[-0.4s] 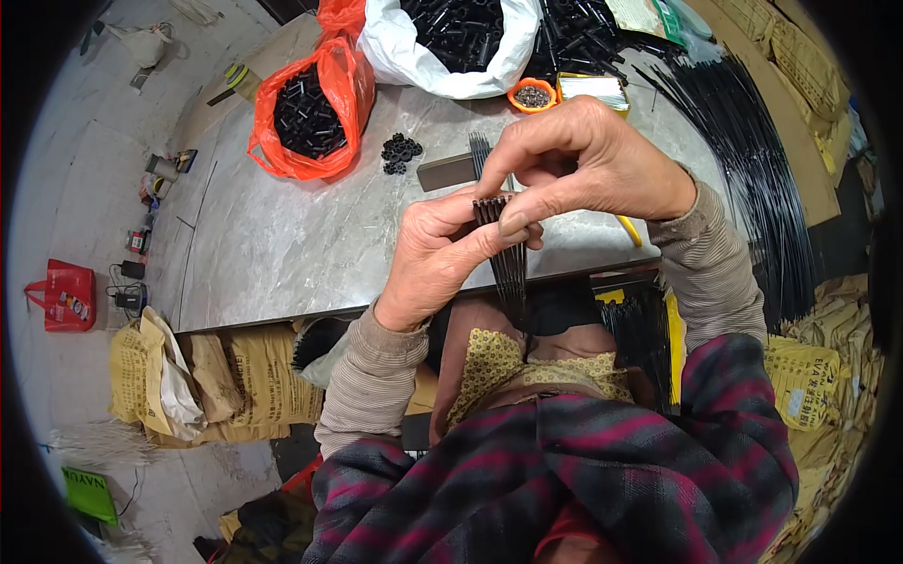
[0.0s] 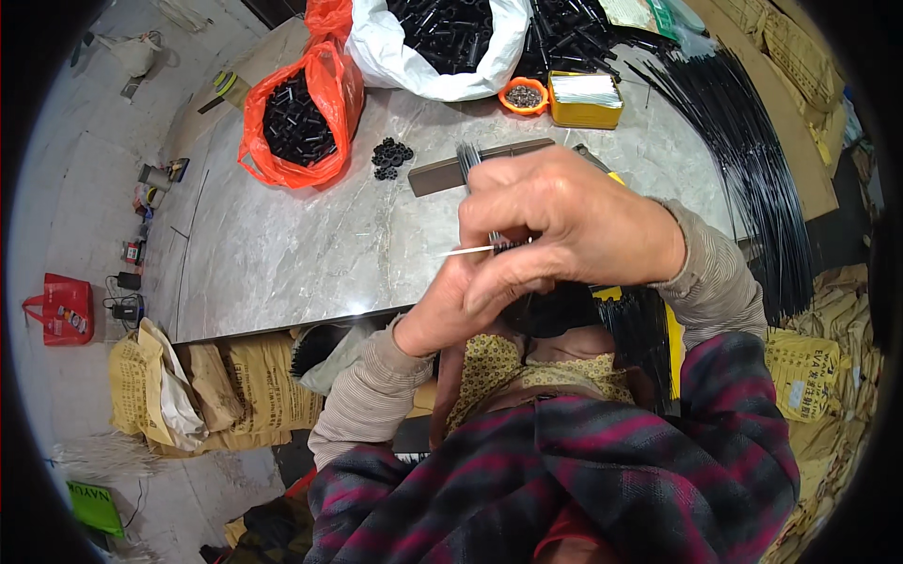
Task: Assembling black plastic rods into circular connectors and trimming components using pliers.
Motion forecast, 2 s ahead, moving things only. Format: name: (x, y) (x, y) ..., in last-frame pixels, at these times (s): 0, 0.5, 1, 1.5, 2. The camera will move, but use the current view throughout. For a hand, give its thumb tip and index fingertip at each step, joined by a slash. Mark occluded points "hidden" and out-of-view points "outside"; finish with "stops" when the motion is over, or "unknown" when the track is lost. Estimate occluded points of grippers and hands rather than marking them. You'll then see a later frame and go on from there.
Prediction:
bundle of black rods: (505, 251) (484, 237) (484, 221) (494, 237) (490, 233)
thin silver wire: (483, 248) (462, 277) (485, 206) (493, 235) (521, 246)
left hand: (533, 281)/(541, 259) (520, 284)/(536, 289) (513, 281)/(520, 279) (519, 289)/(526, 297) (512, 287)/(516, 285)
right hand: (481, 303)/(485, 249) (471, 313)/(463, 275) (526, 175)/(537, 168) (506, 143)/(461, 218) (502, 81)/(445, 131)

